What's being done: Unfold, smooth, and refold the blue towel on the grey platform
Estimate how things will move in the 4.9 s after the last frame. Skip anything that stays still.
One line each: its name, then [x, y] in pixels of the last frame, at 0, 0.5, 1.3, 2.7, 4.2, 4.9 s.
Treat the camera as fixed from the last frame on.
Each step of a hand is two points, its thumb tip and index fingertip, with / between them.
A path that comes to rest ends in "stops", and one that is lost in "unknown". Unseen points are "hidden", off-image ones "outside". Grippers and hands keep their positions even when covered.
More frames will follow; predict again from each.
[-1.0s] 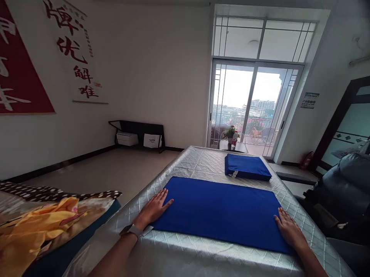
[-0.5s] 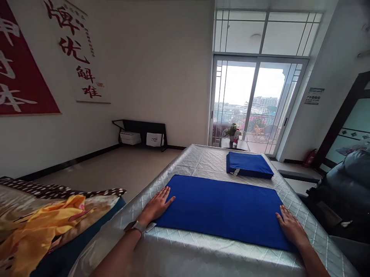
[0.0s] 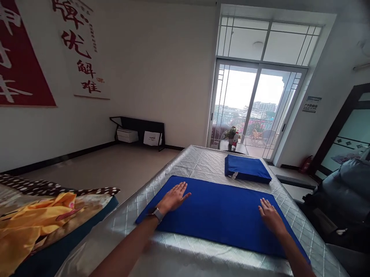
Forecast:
left hand: [190, 194]/[188, 185] [222, 193]/[222, 186] [182, 182]/[179, 176] [186, 179]/[185, 173] [181, 182]/[178, 176] [179, 181]/[176, 176]
right hand: [259, 208]/[259, 200] [223, 193]/[223, 186] [264, 201]/[264, 194] [248, 193]/[249, 186] [264, 199]/[266, 194] [268, 200]/[270, 195]

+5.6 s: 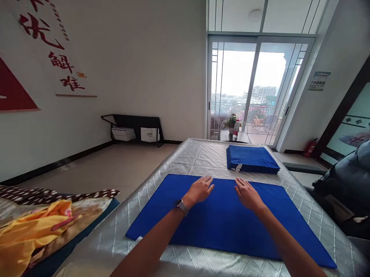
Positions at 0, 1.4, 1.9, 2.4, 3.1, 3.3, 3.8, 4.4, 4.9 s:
left hand: [213, 185]/[213, 178] [175, 181]/[174, 174] [180, 179]/[181, 171] [226, 193]/[229, 185] [186, 181]/[185, 175] [176, 179]/[172, 174] [191, 180]/[190, 174] [227, 201]/[225, 191] [179, 198]/[178, 189]
right hand: [236, 188]/[235, 179] [277, 193]/[279, 187] [267, 191]/[267, 183] [226, 195]/[224, 184] [272, 193]/[273, 187] [277, 193]/[279, 187] [263, 189]/[261, 182] [227, 201]/[226, 191] [273, 212]/[274, 205]

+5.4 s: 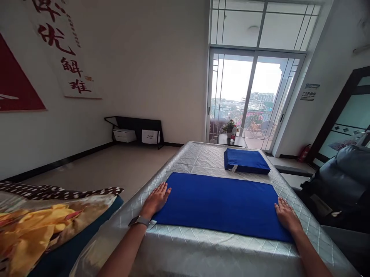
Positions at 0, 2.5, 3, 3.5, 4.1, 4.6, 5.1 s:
left hand: [168, 191]/[167, 185] [162, 200]/[159, 191] [224, 202]/[223, 192] [222, 202]/[219, 191] [170, 194]/[164, 186] [198, 183]/[195, 178] [220, 185]/[219, 179]
right hand: [278, 207]/[277, 201] [280, 221]/[280, 211] [224, 201]/[224, 192] [225, 201]/[229, 192] [278, 212]/[279, 205] [243, 192]/[245, 184] [221, 186]/[222, 179]

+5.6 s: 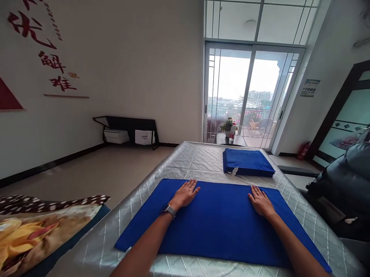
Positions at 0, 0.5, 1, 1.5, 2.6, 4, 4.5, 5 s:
left hand: [198, 189]/[196, 182] [172, 185]/[169, 178] [208, 194]/[207, 185] [221, 213]/[219, 200] [168, 208]/[163, 197] [147, 222]/[147, 210] [205, 199]/[207, 192] [224, 194]/[223, 187]
right hand: [250, 195]/[252, 187] [270, 196]/[273, 190] [240, 201]/[241, 190] [225, 213]/[227, 201] [283, 226]/[284, 212] [302, 247]/[293, 233] [246, 205]/[246, 194] [223, 197]/[222, 187]

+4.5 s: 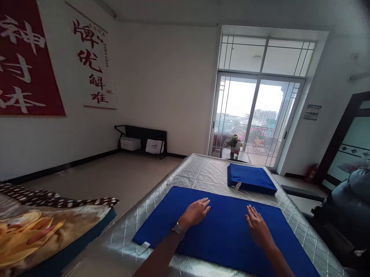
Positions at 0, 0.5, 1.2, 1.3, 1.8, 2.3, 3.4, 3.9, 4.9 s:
left hand: [210, 207]/[211, 201] [227, 205]/[226, 199] [189, 194]/[187, 188] [183, 193]/[181, 187] [179, 192]/[176, 186] [181, 192]/[176, 185] [225, 207]/[226, 201] [191, 197]/[191, 191] [222, 208]/[220, 198]
right hand: [247, 217]/[247, 208] [226, 209]/[225, 199] [267, 213]/[268, 207] [273, 215]/[274, 209] [274, 215]/[276, 208] [274, 216]/[276, 209] [225, 208]/[223, 199] [265, 214]/[267, 207] [232, 210]/[233, 201]

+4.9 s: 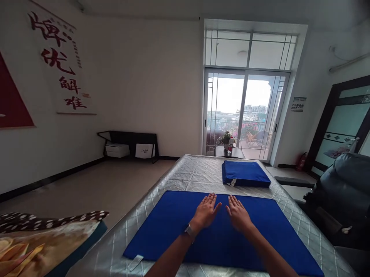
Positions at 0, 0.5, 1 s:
left hand: [218, 207]/[216, 197] [219, 213]/[216, 203] [169, 212]/[164, 203]
right hand: [228, 208]/[229, 199] [228, 215]/[232, 205] [281, 226]/[283, 216]

